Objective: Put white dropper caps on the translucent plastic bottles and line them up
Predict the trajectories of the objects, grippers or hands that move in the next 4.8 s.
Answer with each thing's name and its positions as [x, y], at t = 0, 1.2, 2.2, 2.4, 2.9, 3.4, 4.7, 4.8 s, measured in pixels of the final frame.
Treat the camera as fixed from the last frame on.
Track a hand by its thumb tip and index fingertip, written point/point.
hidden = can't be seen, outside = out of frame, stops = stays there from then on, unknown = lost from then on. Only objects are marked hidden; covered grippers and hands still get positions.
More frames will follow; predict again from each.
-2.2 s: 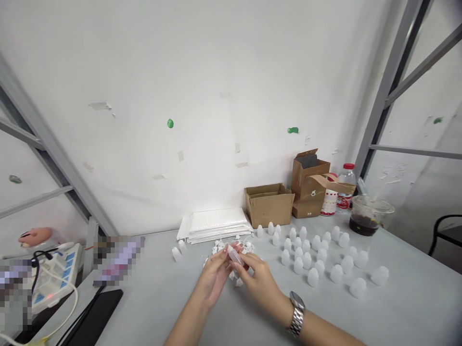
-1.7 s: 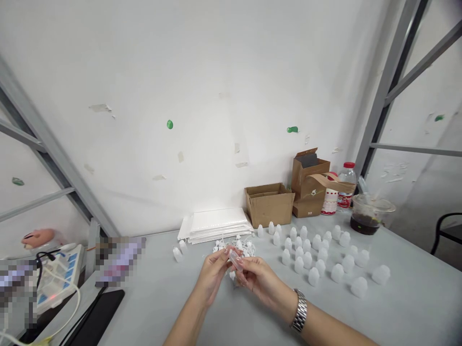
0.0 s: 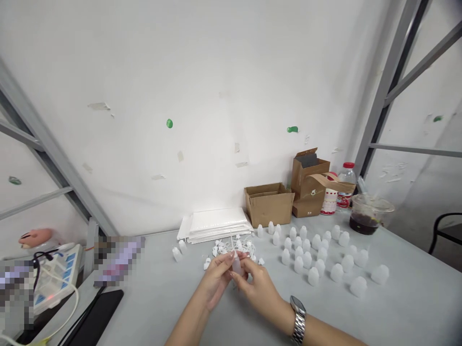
left hand: [234, 252]/[244, 253] [233, 252]/[238, 250] [229, 250]/[237, 253] [228, 249]/[237, 250] [234, 254]/[240, 250] [228, 247]/[238, 245] [233, 253]/[241, 253] [233, 254]/[241, 251]
right hand: [233, 272]/[238, 279] [236, 268]/[238, 271] [231, 265]/[237, 278] [234, 263]/[232, 279] [236, 270]/[236, 273] [232, 264]/[237, 276] [229, 273]/[234, 274] [230, 271]/[234, 274]

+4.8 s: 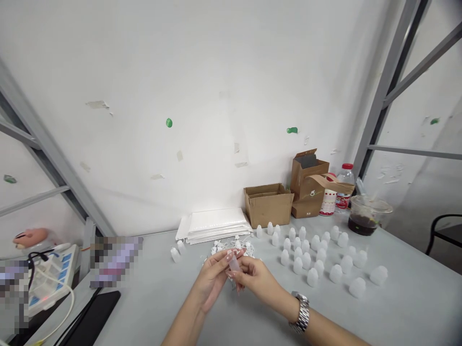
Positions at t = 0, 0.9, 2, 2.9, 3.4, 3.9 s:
translucent plastic bottle: [234, 264] [233, 260] [236, 252] [235, 259] [236, 263] [235, 258]
left hand: [232, 254]/[240, 252] [231, 250]/[235, 244] [227, 246]/[237, 244] [228, 248]/[240, 246] [230, 251]/[240, 250] [226, 246]/[242, 246]
right hand: [229, 272]/[233, 274] [232, 265]/[233, 265] [237, 252]/[240, 271] [240, 256]/[235, 272] stops

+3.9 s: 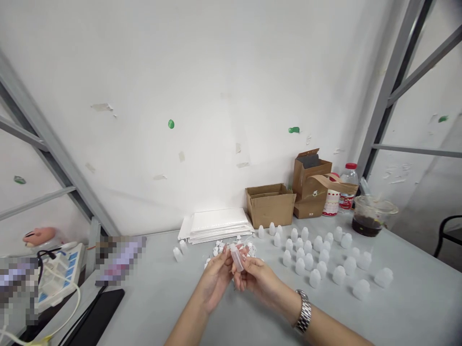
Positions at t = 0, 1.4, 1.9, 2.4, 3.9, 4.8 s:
translucent plastic bottle: [237, 259] [235, 256] [238, 253] [246, 249] [238, 263] [237, 261]
left hand: [228, 247]/[244, 247] [227, 245]/[239, 243] [228, 247]/[236, 247] [231, 281]/[239, 278] [227, 249]/[226, 245] [227, 248]/[229, 243]
right hand: [241, 256]/[234, 273] [240, 258]/[234, 271] [239, 256]/[238, 263] [245, 247]/[245, 255] [237, 271]/[240, 269] [240, 254]/[234, 270]

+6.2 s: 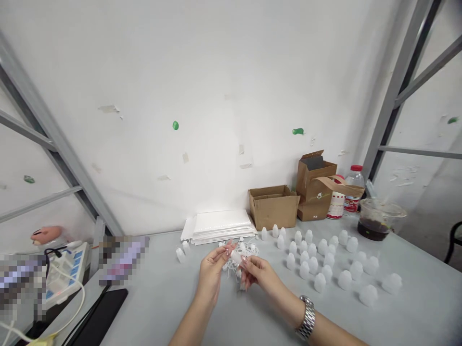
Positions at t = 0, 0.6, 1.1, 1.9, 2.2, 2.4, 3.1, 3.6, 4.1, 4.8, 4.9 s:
translucent plastic bottle: [240, 261] [240, 264] [246, 251] [254, 251] [249, 251] [243, 260] [245, 258] [244, 260] [243, 258] [156, 265] [162, 269]
white dropper cap: [234, 255] [234, 258] [241, 247] [244, 252] [238, 247] [231, 256] [234, 252] [233, 254] [233, 254] [155, 260] [161, 265]
left hand: [231, 250]/[232, 248] [233, 252]/[233, 251] [238, 256]/[238, 253] [237, 256]/[240, 260] [222, 246]/[222, 239] [219, 245]/[220, 236] [224, 247]/[227, 244] [225, 247]/[229, 246] [228, 249]/[232, 248] [165, 261]/[160, 259] [167, 265]/[163, 264]
right hand: [242, 258]/[242, 270] [244, 259]/[240, 277] [248, 249]/[249, 260] [250, 247]/[253, 252] [248, 252]/[248, 252] [243, 262]/[243, 260] [246, 262]/[245, 261] [246, 265]/[244, 261] [246, 260]/[245, 262] [238, 265]/[231, 270] [236, 268]/[230, 269]

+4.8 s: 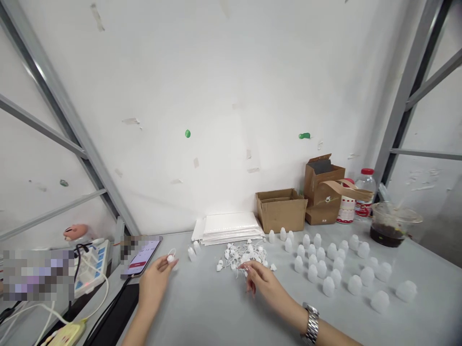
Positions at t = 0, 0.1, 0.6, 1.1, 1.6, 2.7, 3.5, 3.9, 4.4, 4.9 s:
translucent plastic bottle: [171, 261] [176, 266] [183, 263] stops
white dropper cap: [170, 258] [175, 262] [181, 259] stops
translucent plastic bottle: [272, 235] [272, 235] [272, 235] [271, 255] [269, 278] [253, 260] [239, 305] [242, 272] [245, 265] [248, 263]
thin white cap tether: hidden hidden hidden hidden [241, 254] [230, 250] [229, 249] [228, 248] [239, 254] [243, 255]
left hand: [178, 259]/[174, 257] [179, 263]/[176, 262] [186, 263]/[173, 253] [226, 267]/[228, 259] [238, 266]/[247, 268] [234, 248]/[234, 247] [233, 248]/[232, 247] [229, 247]/[229, 243] [238, 250]/[242, 250] [242, 253]/[247, 252]
right hand: [247, 265]/[240, 270] [245, 268]/[239, 269] [249, 262]/[243, 259] [272, 231]/[271, 234] [271, 277]/[271, 279] [253, 263]/[251, 258] [242, 317]/[244, 316] [243, 277]/[246, 280] [241, 267]/[246, 276] [246, 269]/[248, 268]

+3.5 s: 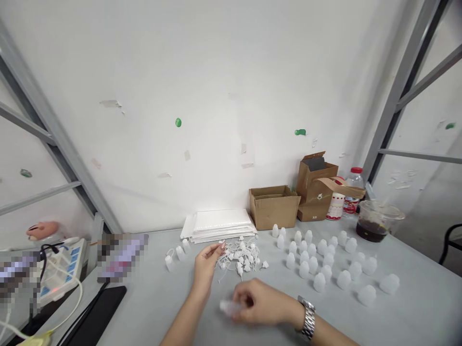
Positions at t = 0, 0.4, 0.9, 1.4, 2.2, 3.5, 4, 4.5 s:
translucent plastic bottle: [230, 308] [234, 272] [237, 264] [240, 262] [241, 260] [238, 259] [238, 261] [239, 257]
thin white cap tether: [221, 247] [220, 246] [231, 252] [235, 253] [233, 254] [235, 253] [233, 253] [232, 248]
left hand: [224, 246]/[223, 245] [221, 245]/[220, 241] [230, 248]/[235, 248] [234, 252]/[239, 250] [233, 250]/[238, 250] [234, 252]/[241, 252] [232, 250]/[238, 250] [232, 249]/[242, 250]
right hand: [233, 318]/[235, 317] [234, 276]/[237, 279] [233, 266]/[238, 275] [238, 268]/[239, 266] [246, 264]/[242, 259] [237, 264]/[245, 276] [236, 265]/[239, 271] [244, 262]/[239, 272]

